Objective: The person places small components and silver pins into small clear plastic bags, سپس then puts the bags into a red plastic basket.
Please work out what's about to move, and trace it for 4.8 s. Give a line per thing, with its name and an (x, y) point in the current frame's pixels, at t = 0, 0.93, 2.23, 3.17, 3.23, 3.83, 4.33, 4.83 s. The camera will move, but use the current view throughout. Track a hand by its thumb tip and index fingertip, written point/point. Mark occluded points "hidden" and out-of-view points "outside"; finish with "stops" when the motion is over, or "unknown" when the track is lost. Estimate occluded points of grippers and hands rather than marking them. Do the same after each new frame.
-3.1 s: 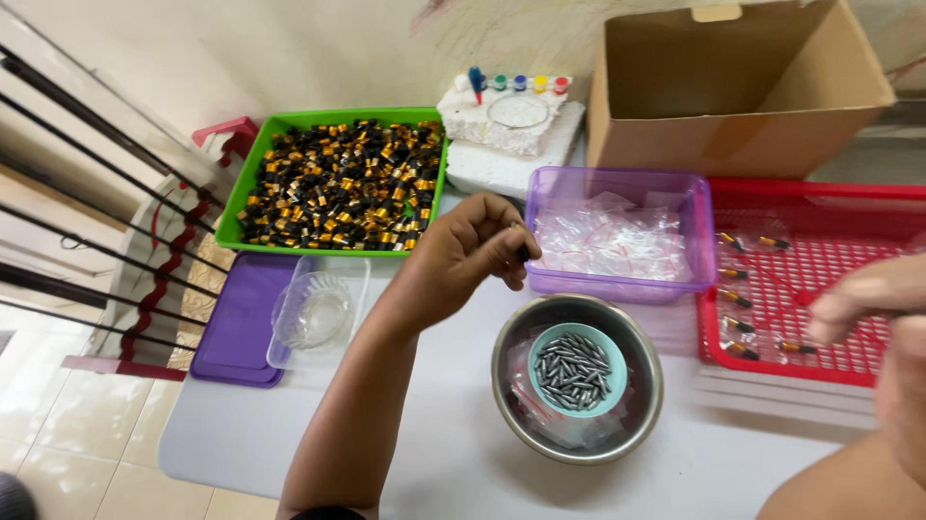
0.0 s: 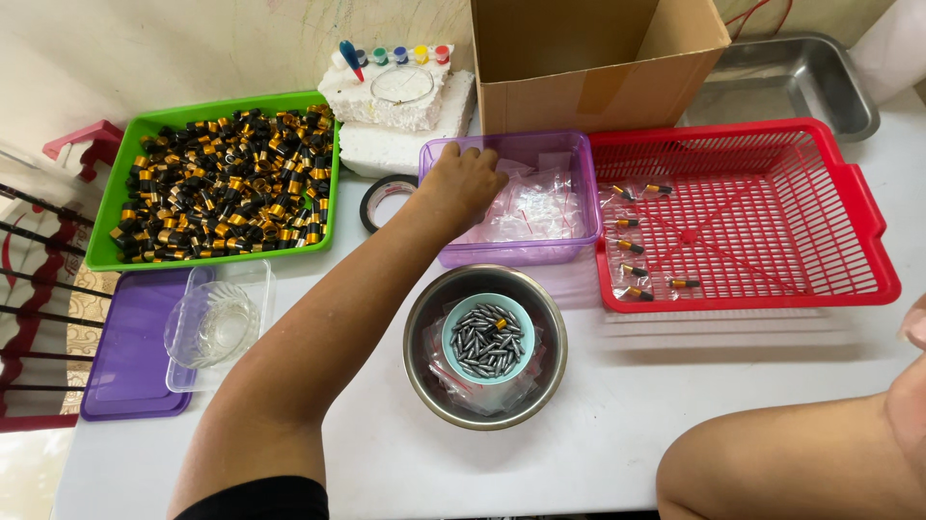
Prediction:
small clear zip bag: hidden (454, 212) (542, 226) (471, 262) (471, 260) (470, 256) (467, 266) (438, 258)
left hand: (476, 191)/(492, 187) (481, 219)/(467, 224) (482, 287)/(440, 199) (503, 281)/(489, 231) (504, 282)/(488, 230) (494, 273)/(489, 224) (497, 279)/(483, 225) (466, 276)/(452, 223)

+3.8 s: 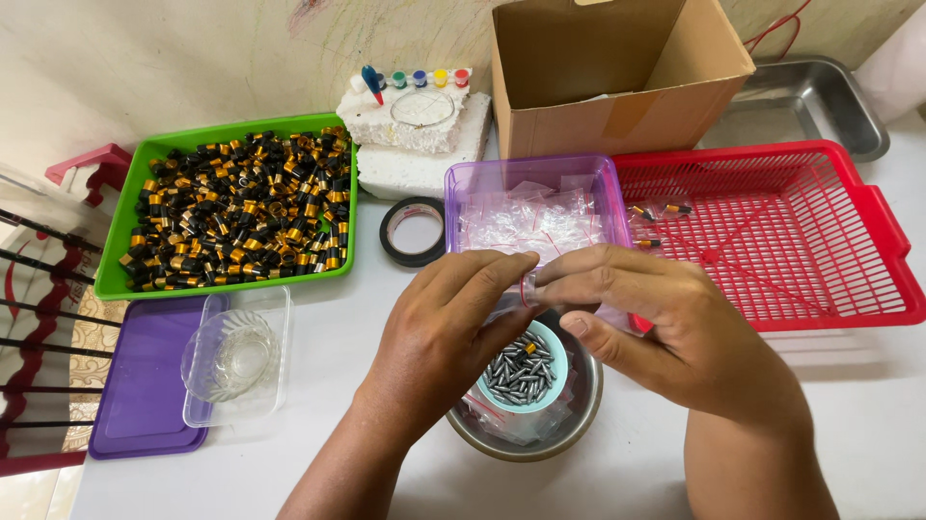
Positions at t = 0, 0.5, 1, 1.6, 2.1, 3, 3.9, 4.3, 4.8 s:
black and gold component: (531, 348) (531, 348) (531, 348) (531, 348) hidden hidden (590, 280) (581, 294) (554, 319)
small clear zip bag: (515, 292) (510, 301) (480, 293) (475, 333) (517, 342) (499, 308) (518, 303) (526, 307) (540, 312)
left hand: (536, 306)/(532, 258) (541, 314)/(527, 260) (509, 311)/(494, 257) (505, 356)/(490, 294) (548, 367)/(535, 314) (524, 323)/(516, 276) (548, 320)/(532, 268) (556, 328)/(538, 272) (561, 334)/(546, 281)
right hand: (569, 320)/(535, 303) (593, 312)/(569, 279) (565, 314)/(546, 290) (661, 323)/(642, 297) (643, 355)/(618, 312) (531, 354)/(530, 362) (591, 297)/(576, 273) (592, 322)/(595, 285) (571, 334)/(567, 310)

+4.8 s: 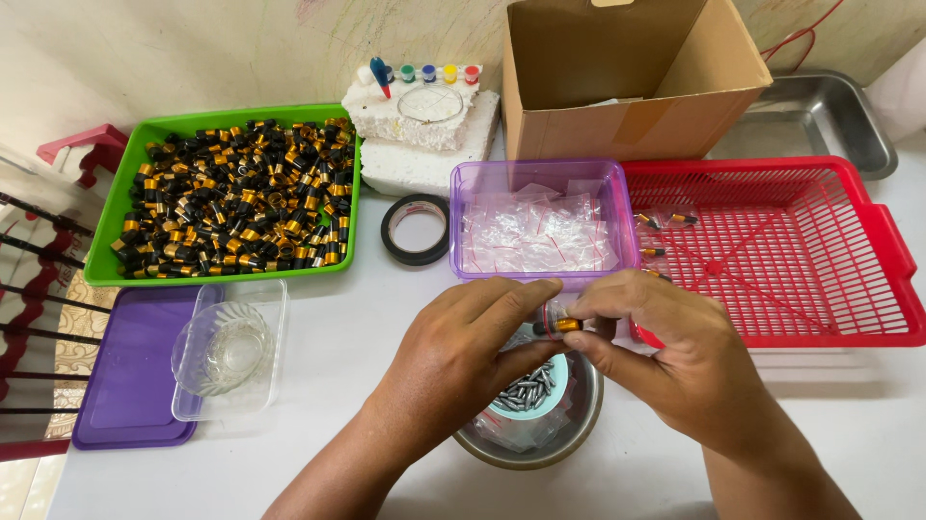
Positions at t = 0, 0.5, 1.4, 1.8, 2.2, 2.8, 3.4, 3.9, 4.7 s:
black and gold component: (558, 326) (551, 326) (515, 333) (533, 308) (529, 305) (527, 311) (515, 320) (526, 331) (522, 323)
small clear zip bag: (543, 318) (539, 321) (524, 316) (530, 301) (528, 300) (529, 304) (523, 314) stops
left hand: (563, 342)/(551, 287) (566, 342)/(555, 297) (547, 337)/(543, 275) (530, 322)/(527, 265) (531, 322)/(520, 290) (538, 335)/(531, 309) (542, 337)/(535, 323) (543, 348)/(537, 340) (539, 337)/(524, 327)
right hand: (574, 342)/(571, 317) (562, 335)/(553, 320) (540, 331)/(532, 330) (561, 324)/(554, 314) (557, 325)/(548, 310) (565, 326)/(550, 315) (557, 335)/(536, 319) (563, 342)/(550, 345) (561, 337)/(561, 341)

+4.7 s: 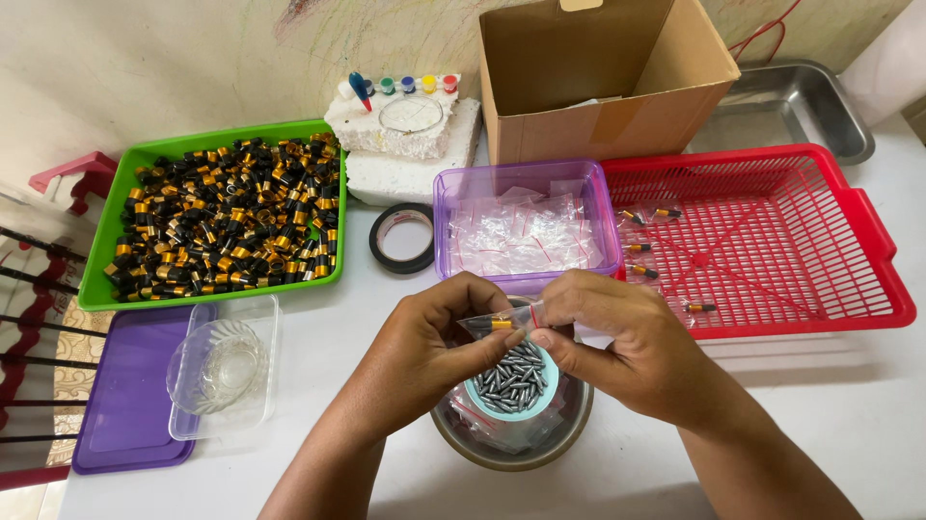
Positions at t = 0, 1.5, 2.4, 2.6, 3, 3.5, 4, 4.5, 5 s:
black and gold component: (495, 324) (500, 335) hidden hidden hidden hidden hidden (524, 360) hidden
small clear zip bag: (503, 321) (506, 328) (521, 317) (526, 326) (522, 331) (525, 332) (528, 335) (527, 348) (531, 336)
left hand: (519, 337)/(505, 328) (524, 353)/(527, 301) (522, 321)/(518, 307) (526, 325)/(522, 315) (528, 332)/(523, 324) (526, 330)/(527, 325) (529, 328)/(520, 328) (526, 333)/(518, 337) (533, 335)/(524, 326)
right hand: (537, 336)/(538, 339) (535, 336)/(549, 341) (537, 324)/(536, 320) (538, 329)/(537, 327) (536, 337)/(532, 332) (538, 338)/(541, 335) (531, 333)/(532, 336) (538, 338)/(533, 348) (539, 336)/(544, 338)

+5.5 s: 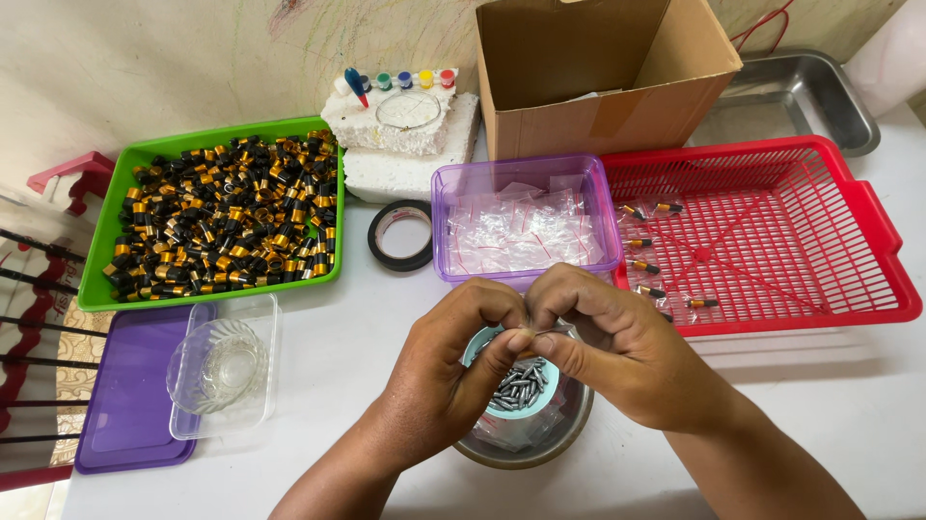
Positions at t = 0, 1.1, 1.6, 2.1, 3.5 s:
black and gold component: hidden (511, 343) (521, 328) (500, 330) (680, 227)
small clear zip bag: (528, 341) (517, 340) (521, 318) (508, 324) (670, 230)
left hand: (522, 333)/(517, 335) (494, 329)/(494, 329) (531, 331)/(523, 321) (492, 335)/(477, 333) (455, 334)/(449, 294)
right hand: (536, 340)/(536, 341) (550, 338)/(549, 342) (557, 315)/(559, 320) (544, 326)/(543, 328) (684, 230)/(668, 221)

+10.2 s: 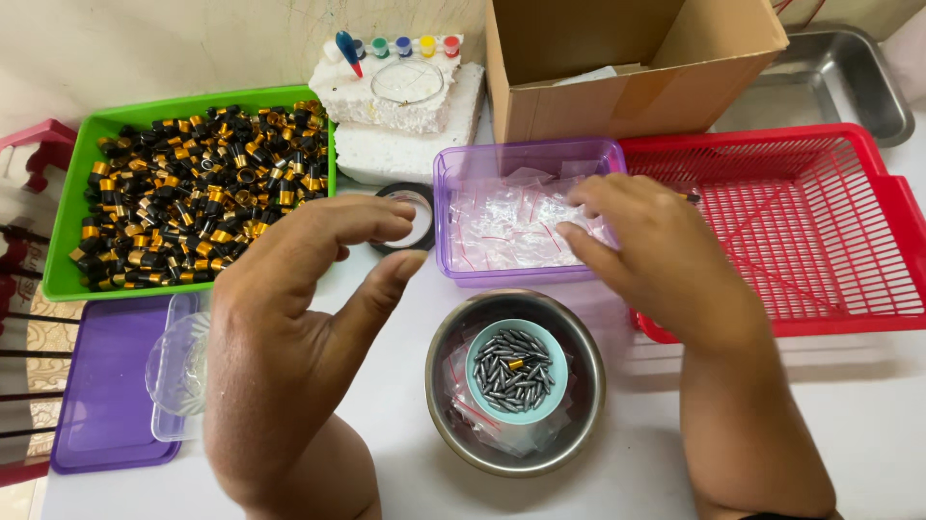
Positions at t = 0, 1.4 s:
left hand: (415, 256)/(405, 234) (482, 259)/(476, 239)
right hand: (568, 232)/(576, 210) (557, 217)/(580, 248)

